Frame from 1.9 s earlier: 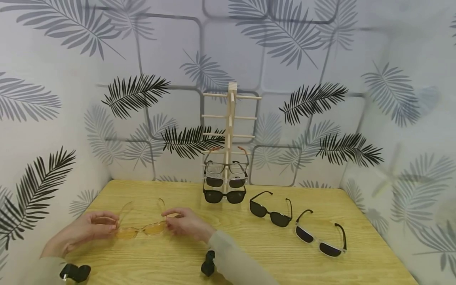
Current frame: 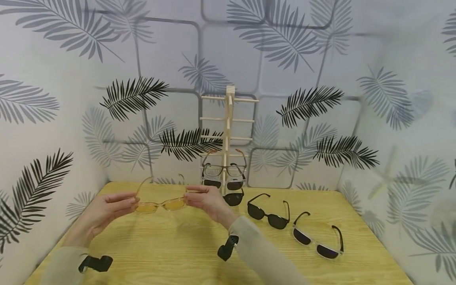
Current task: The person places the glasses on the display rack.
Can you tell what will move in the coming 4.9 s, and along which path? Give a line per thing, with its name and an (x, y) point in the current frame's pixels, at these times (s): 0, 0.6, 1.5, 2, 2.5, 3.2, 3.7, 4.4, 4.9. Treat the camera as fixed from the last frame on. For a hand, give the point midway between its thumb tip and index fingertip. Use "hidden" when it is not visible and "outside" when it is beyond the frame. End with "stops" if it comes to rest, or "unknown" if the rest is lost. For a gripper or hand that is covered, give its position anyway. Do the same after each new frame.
orange-tinted glasses: (160, 204) (168, 196) (185, 186) (196, 181) (202, 177) (218, 164) (224, 154) (226, 149) (226, 149)
left hand: (144, 193) (151, 183) (168, 172) (179, 164) (183, 160) (197, 149) (204, 143) (208, 139) (208, 138)
right hand: (191, 187) (200, 179) (216, 167) (225, 163) (231, 160) (244, 150) (249, 145) stops

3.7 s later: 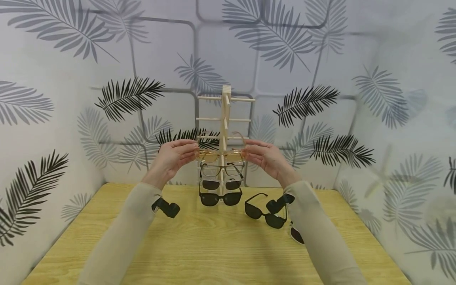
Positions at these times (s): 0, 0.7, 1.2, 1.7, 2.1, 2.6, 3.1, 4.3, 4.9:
left hand: (200, 143) (205, 139) (205, 139) (204, 139) (202, 138) (199, 142) (204, 155) (246, 196) (261, 203)
right hand: (245, 144) (246, 140) (246, 142) (247, 142) (248, 142) (253, 149) (259, 162) (270, 194) (285, 200)

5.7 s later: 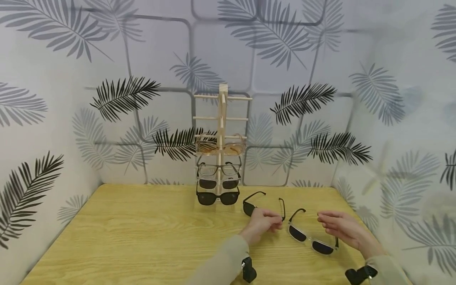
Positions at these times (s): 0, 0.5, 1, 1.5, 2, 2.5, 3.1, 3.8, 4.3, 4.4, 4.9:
clear-framed sunglasses with black arms: (310, 239) (310, 239) (310, 239) (315, 242) (316, 240) (305, 232) (282, 234) (270, 224) (268, 221) (268, 220) (268, 212)
left hand: (279, 212) (284, 215) (287, 216) (288, 218) (287, 216) (279, 206) (268, 204) (258, 196) (257, 189) (257, 187) (255, 179)
right hand: (311, 209) (328, 216) (329, 228) (330, 229) (329, 219) (322, 211) (308, 206) (299, 201) (301, 196) (301, 194) (300, 186)

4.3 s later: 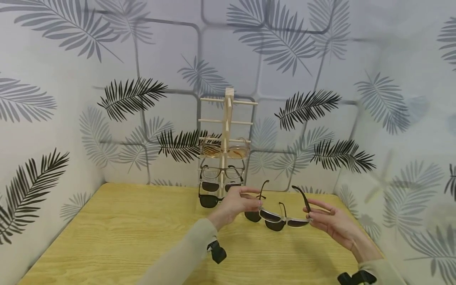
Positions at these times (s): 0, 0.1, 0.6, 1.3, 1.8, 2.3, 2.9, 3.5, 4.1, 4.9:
clear-framed sunglasses with black arms: (284, 219) (283, 216) (282, 207) (280, 195) (279, 184) (269, 169) (261, 157) (241, 147) (229, 136) (226, 130)
left hand: (260, 192) (260, 190) (258, 183) (255, 171) (250, 161) (242, 147) (232, 138) (213, 130) (204, 123) (204, 121)
right hand: (304, 201) (304, 199) (304, 191) (302, 179) (301, 167) (294, 155) (285, 144) (267, 133) (256, 125) (252, 121)

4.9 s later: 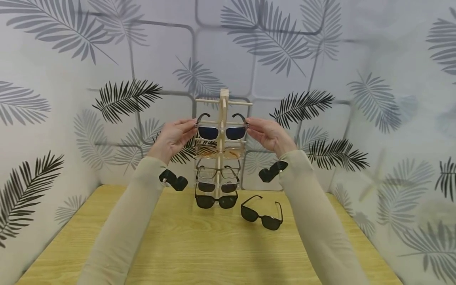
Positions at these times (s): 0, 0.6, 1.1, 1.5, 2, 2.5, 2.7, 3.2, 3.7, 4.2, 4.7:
left hand: (199, 122) (201, 121) (200, 121) (200, 120) (199, 119) (206, 128) (211, 132) (221, 149) (230, 165) (239, 181) (242, 193)
right hand: (247, 122) (246, 123) (245, 124) (246, 124) (248, 126) (251, 131) (252, 133) (252, 150) (254, 164) (256, 178) (263, 192)

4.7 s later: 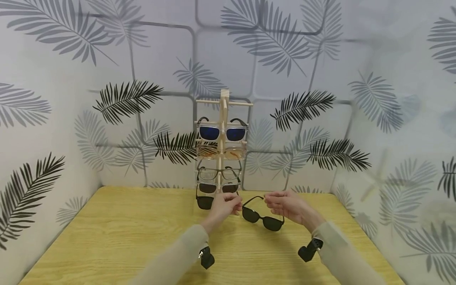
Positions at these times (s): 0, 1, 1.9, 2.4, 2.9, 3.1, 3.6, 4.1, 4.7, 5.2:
black sunglasses: (261, 218) (261, 218) (266, 225) (266, 226) (268, 227) (267, 226) (264, 226) (260, 225) (257, 217) (259, 211)
left hand: (243, 194) (244, 204) (246, 208) (246, 210) (247, 209) (247, 208) (244, 207) (240, 205) (236, 197) (237, 191)
right hand: (264, 192) (282, 212) (281, 214) (282, 213) (285, 212) (284, 211) (282, 210) (279, 207) (277, 201) (279, 194)

